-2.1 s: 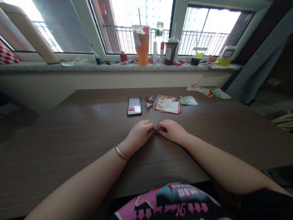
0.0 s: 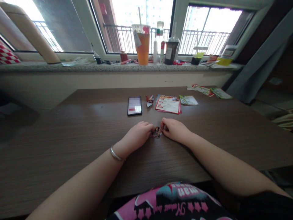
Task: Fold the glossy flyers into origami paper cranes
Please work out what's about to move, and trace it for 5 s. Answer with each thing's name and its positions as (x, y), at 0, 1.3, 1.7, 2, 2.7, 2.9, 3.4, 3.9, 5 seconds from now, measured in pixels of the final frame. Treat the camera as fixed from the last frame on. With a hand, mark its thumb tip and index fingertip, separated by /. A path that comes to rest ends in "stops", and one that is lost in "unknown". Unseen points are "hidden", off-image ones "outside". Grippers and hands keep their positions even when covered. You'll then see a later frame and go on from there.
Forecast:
left hand: (149, 132)/(152, 133) (151, 130)/(152, 130) (149, 132)/(153, 133) (148, 134)/(152, 135) (152, 136)/(161, 132) (153, 136)/(158, 134) (152, 132)/(151, 124) (152, 132)/(153, 125) (152, 133)/(154, 129)
right hand: (163, 130)/(162, 129) (160, 130)/(159, 130) (161, 130)/(160, 131) (163, 130)/(160, 133) (163, 126)/(159, 127) (160, 131)/(156, 125) (157, 136)/(156, 125) (156, 138)/(155, 123) (155, 124)/(157, 122)

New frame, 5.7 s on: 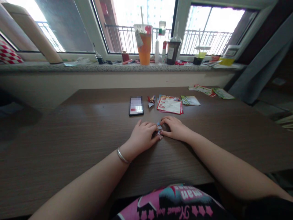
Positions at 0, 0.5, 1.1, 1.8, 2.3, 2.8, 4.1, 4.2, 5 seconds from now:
left hand: (161, 138)/(158, 132) (156, 135)/(156, 131) (154, 133)/(156, 130) (154, 132)/(154, 128) (153, 132)/(153, 132) (157, 132)/(156, 126) (157, 136)/(158, 136) (156, 134)/(156, 134) (155, 132)/(153, 127)
right hand: (161, 133)/(161, 125) (163, 133)/(162, 127) (161, 136)/(161, 130) (164, 130)/(162, 127) (163, 131)/(163, 131) (162, 128)/(163, 125) (164, 130)/(161, 128) (163, 131)/(162, 130) (161, 131)/(163, 131)

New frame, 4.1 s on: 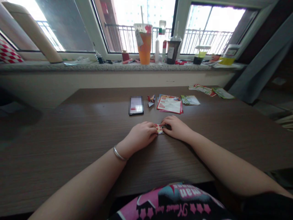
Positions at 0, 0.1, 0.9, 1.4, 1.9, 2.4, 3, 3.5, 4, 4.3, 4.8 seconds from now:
left hand: (156, 135)/(157, 135) (155, 133)/(155, 133) (154, 131)/(153, 126) (156, 131)/(154, 125) (155, 130)/(154, 124) (153, 130)/(155, 128) (151, 130)/(156, 131) (152, 131)/(157, 132) (152, 131)/(156, 133) (149, 133)/(153, 133) (149, 133)/(150, 134)
right hand: (163, 129)/(161, 128) (163, 130)/(162, 129) (160, 130)/(163, 130) (159, 130)/(159, 124) (159, 131)/(158, 124) (161, 129)/(159, 128) (162, 130)/(157, 131) (162, 130)/(157, 133) stops

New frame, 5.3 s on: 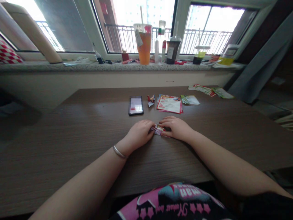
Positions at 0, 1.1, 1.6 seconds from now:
right hand: (161, 134)/(158, 127) (161, 131)/(158, 128) (164, 127)/(160, 126)

